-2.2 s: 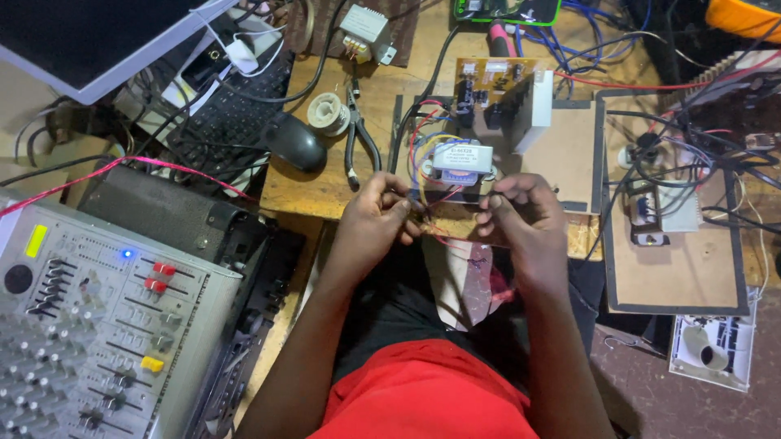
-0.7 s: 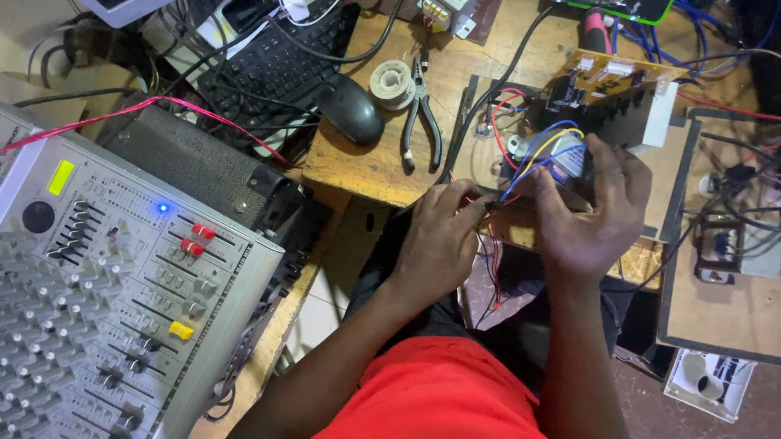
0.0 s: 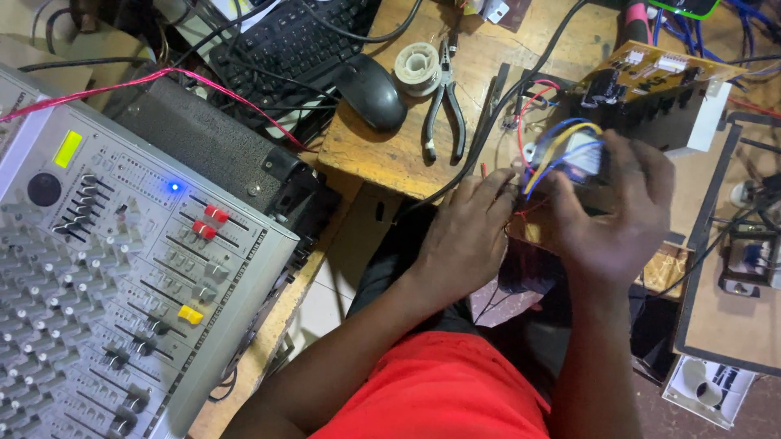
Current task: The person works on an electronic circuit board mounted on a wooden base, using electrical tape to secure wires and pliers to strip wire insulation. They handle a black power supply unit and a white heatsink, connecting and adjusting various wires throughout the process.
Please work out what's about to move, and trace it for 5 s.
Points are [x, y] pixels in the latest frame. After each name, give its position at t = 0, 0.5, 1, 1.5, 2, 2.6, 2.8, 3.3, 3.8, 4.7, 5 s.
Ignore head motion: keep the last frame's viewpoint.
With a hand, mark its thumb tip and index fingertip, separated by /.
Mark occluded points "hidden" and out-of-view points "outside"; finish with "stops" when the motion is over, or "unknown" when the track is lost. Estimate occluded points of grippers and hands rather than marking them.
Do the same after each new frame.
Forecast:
wooden amplifier panel with circuit board and heatsink: [608, 152] [608, 152] [608, 154] [603, 150] [605, 152] [596, 154] [597, 152] [601, 150] [602, 151] [613, 142] [630, 127]
grey transformer with coloured wires: [576, 156] [566, 157] [599, 161] [600, 163] [588, 162] [579, 158] [579, 158] [579, 158] [579, 158] [593, 150] [585, 139]
left hand: [504, 223]/[522, 179] [500, 225]/[516, 193] [490, 186]/[520, 169] [579, 197]/[599, 135] [534, 179]/[590, 128] [513, 188]/[530, 125] [513, 191]/[527, 127] [491, 174]/[515, 130] [537, 200]/[580, 176] [531, 200]/[596, 133] [543, 195]/[589, 120]
right hand: [556, 171]/[605, 134] [547, 177]/[590, 131] [705, 238]/[714, 217] [676, 234]/[733, 207] [684, 224]/[728, 204] [668, 228]/[724, 203] [670, 230]/[728, 204] [671, 237]/[728, 208] [674, 250]/[670, 235] [650, 241]/[641, 213] [654, 245]/[643, 206]

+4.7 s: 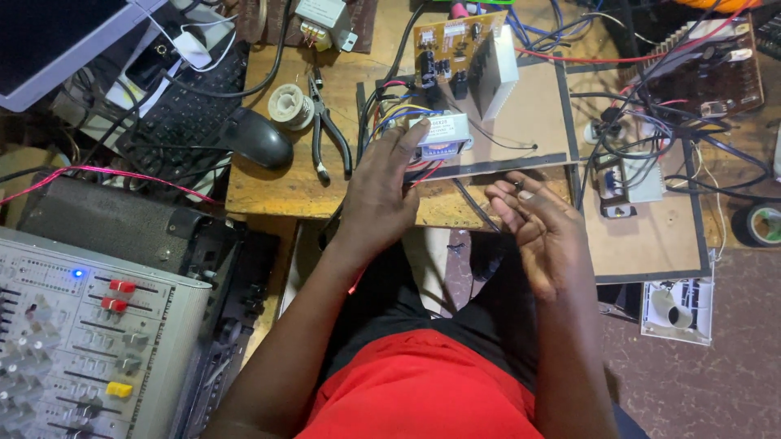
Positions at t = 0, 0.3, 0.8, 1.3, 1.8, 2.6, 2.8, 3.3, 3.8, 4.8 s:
wooden amplifier panel with circuit board and heatsink: [470, 122] [478, 105] [500, 83] [387, 65] [351, 67] [392, 80] [398, 79] [417, 72] [411, 74] [397, 75]
grey transformer with coloured wires: [442, 134] [433, 127] [402, 118] hidden hidden hidden hidden hidden hidden hidden
left hand: [410, 190]/[427, 120] [419, 184]/[418, 111] [415, 168]/[363, 101] [387, 152]/[338, 97] [371, 160]/[345, 122] [381, 160]/[366, 118] [384, 153]/[373, 114] [398, 135]/[390, 109] [398, 136]/[388, 107] [406, 150]/[391, 119]
right hand: [517, 196]/[510, 175] [522, 198]/[510, 168] [473, 199]/[464, 167] [434, 197]/[421, 186] [433, 198]/[420, 193] [438, 198]/[427, 188] [443, 195]/[432, 187] [446, 193]/[438, 182] [445, 195]/[437, 182] [440, 198]/[429, 187]

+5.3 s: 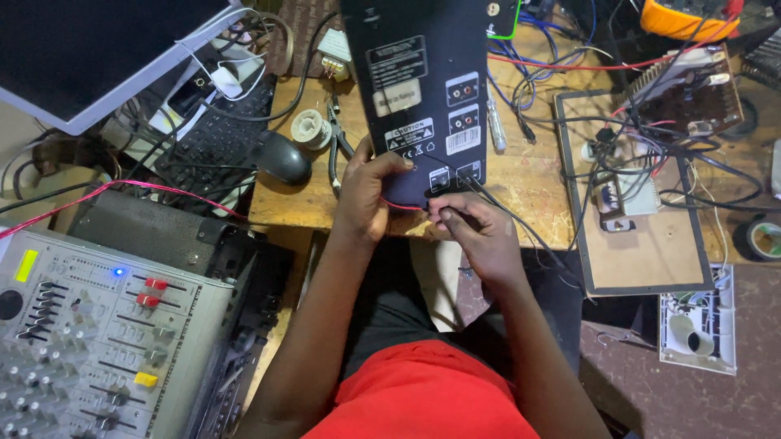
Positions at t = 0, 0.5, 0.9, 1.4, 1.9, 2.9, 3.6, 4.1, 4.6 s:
wooden amplifier panel with circuit board and heatsink: [417, 91] [446, 90] [417, 119] [443, 119] [452, 149] [558, 160] [551, 160] [547, 158] [530, 160]
grey transformer with coloured wires: hidden hidden hidden hidden [392, 160] [442, 178] [439, 176] [434, 176] [419, 175]
black-handled needle-nose pliers: [336, 137] [336, 137] [336, 137] [336, 137] [336, 137] [336, 137] [358, 143] [395, 208] [423, 206]
clear tester screwdriver: [495, 122] [495, 122] [495, 122] [502, 118] [579, 166] [611, 186] [586, 201] [562, 202] [498, 202]
left hand: [411, 165]/[395, 132] [412, 177]/[380, 128] [407, 198]/[377, 149] [418, 192]/[374, 144] [420, 207]/[375, 157] [406, 228]/[412, 168] [359, 165]/[350, 162] [408, 252]/[426, 200] [434, 267]/[439, 203]
right hand: [441, 212]/[431, 202] [478, 212]/[473, 189] [512, 181]/[517, 168] [491, 128]/[501, 110] [577, 200]/[565, 162] [561, 226]/[620, 185] [544, 235]/[620, 181] [534, 233]/[615, 175] [520, 219]/[593, 161]

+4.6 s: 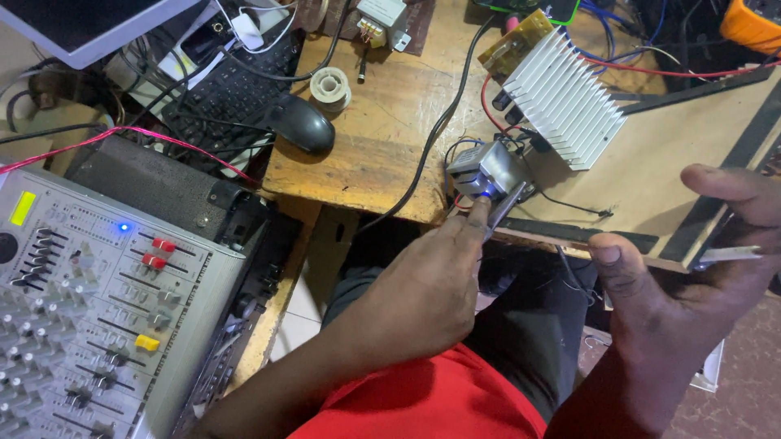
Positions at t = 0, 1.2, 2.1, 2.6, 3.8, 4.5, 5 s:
wooden amplifier panel with circuit board and heatsink: [625, 171] [591, 130] [596, 119] [593, 116] [589, 111] [605, 114] [597, 110]
grey transformer with coloured wires: [486, 169] [483, 152] stops
black-handled needle-nose pliers: [503, 210] [480, 205] [487, 202] [485, 198] [475, 204] stops
clear tester screwdriver: [726, 255] [561, 227] [598, 217] [588, 220] [583, 220] [595, 227] [592, 224]
left hand: [472, 266]/[486, 198] [449, 243]/[486, 176] stops
right hand: [604, 237]/[701, 182] [547, 241]/[570, 222] [603, 225]/[603, 208] [621, 214]/[634, 205] [605, 214]/[640, 209] [610, 214]/[648, 196] [607, 216]/[645, 198]

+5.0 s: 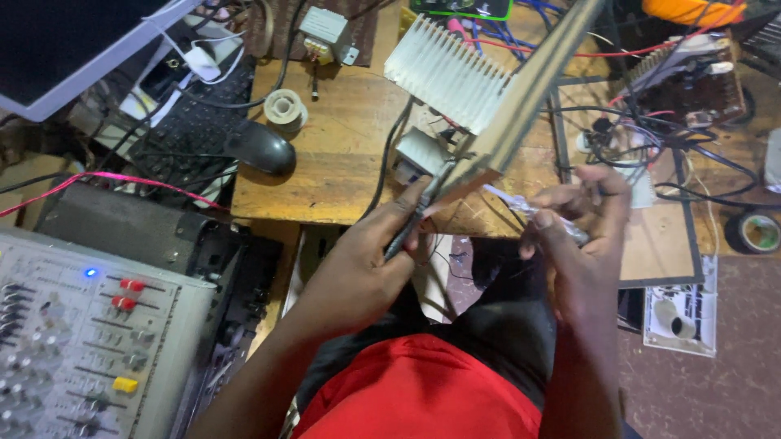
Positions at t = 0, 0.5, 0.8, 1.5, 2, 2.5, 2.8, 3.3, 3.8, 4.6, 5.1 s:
wooden amplifier panel with circuit board and heatsink: [519, 104] [504, 108] [515, 109] [510, 101] [515, 108] [504, 100] [493, 102] [525, 109] [489, 105] [578, 151] [577, 195]
grey transformer with coloured wires: [419, 155] [414, 152] [419, 155] [419, 149] [414, 152] [417, 147] [414, 146] [418, 151] [407, 152] [438, 164] [484, 189]
black-handled needle-nose pliers: [417, 211] [414, 208] [420, 209] [417, 209] [416, 212] [417, 204] [411, 209] [423, 213] [410, 213] [447, 209] [332, 140]
clear tester screwdriver: [532, 212] [524, 205] [536, 210] [526, 205] [528, 207] [525, 200] [518, 201] [504, 197] [479, 185] [664, 204] [732, 265]
left hand: [405, 252]/[431, 174] [405, 250]/[428, 174] [409, 250]/[431, 175] [406, 250]/[429, 175] [405, 252]/[430, 176] [405, 252]/[428, 174] [404, 252]/[425, 174] [407, 255]/[432, 174] [401, 253]/[426, 174] [409, 278]/[439, 202] [352, 171]/[343, 132]
right hand: [546, 203]/[579, 181] [545, 195]/[578, 175] [550, 199]/[586, 176] [552, 194]/[574, 185] [556, 188]/[577, 185] [549, 189]/[567, 189] [544, 194]/[542, 189] [511, 216]/[504, 211] [499, 197]/[495, 201] [587, 200]/[603, 193] [663, 255]/[686, 249]

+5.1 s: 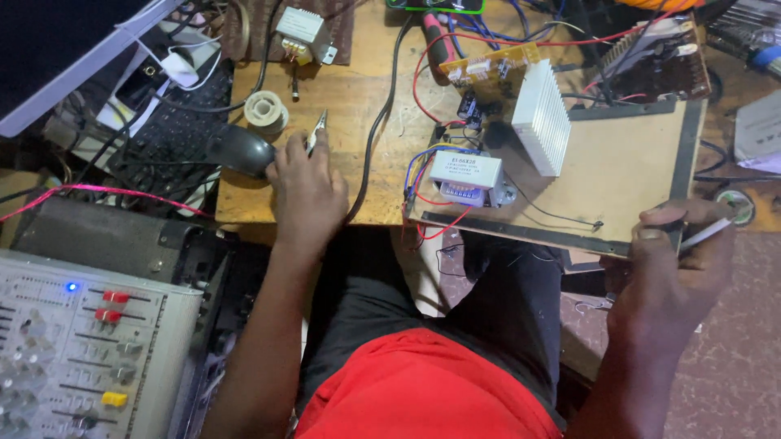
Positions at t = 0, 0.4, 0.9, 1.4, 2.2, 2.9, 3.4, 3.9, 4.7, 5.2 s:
wooden amplifier panel with circuit board and heatsink: [555, 177] [570, 176] [554, 180] [550, 178] [481, 166] [468, 168] [472, 164] [448, 170] [422, 208] [408, 242]
grey transformer with coloured wires: [465, 177] [479, 179] [466, 180] [472, 180] [433, 172] [435, 182] [429, 181] [420, 176] [382, 185] [367, 200]
black-handled needle-nose pliers: [314, 139] [308, 158] stops
clear tester screwdriver: [704, 234] [702, 233] [700, 234] [691, 226] [591, 202] [573, 201] [603, 190] [553, 198] [483, 311] [538, 252]
left hand: [335, 168]/[323, 129] [470, 194]/[468, 154] [414, 179]/[423, 164] [415, 190]/[431, 173] [390, 201]/[390, 185] [425, 236]/[437, 250] [359, 218]/[363, 213] [338, 221]/[341, 219] [373, 220]/[355, 188] [368, 186]/[376, 184]
right hand: [641, 230]/[661, 222] [643, 229]/[665, 225] [645, 226]/[659, 222] [642, 224]/[652, 212] [558, 194]/[559, 170] [547, 196]/[550, 175] [557, 193]/[568, 156] [537, 199]/[536, 165] [453, 317]/[444, 279] [515, 256]/[494, 248]

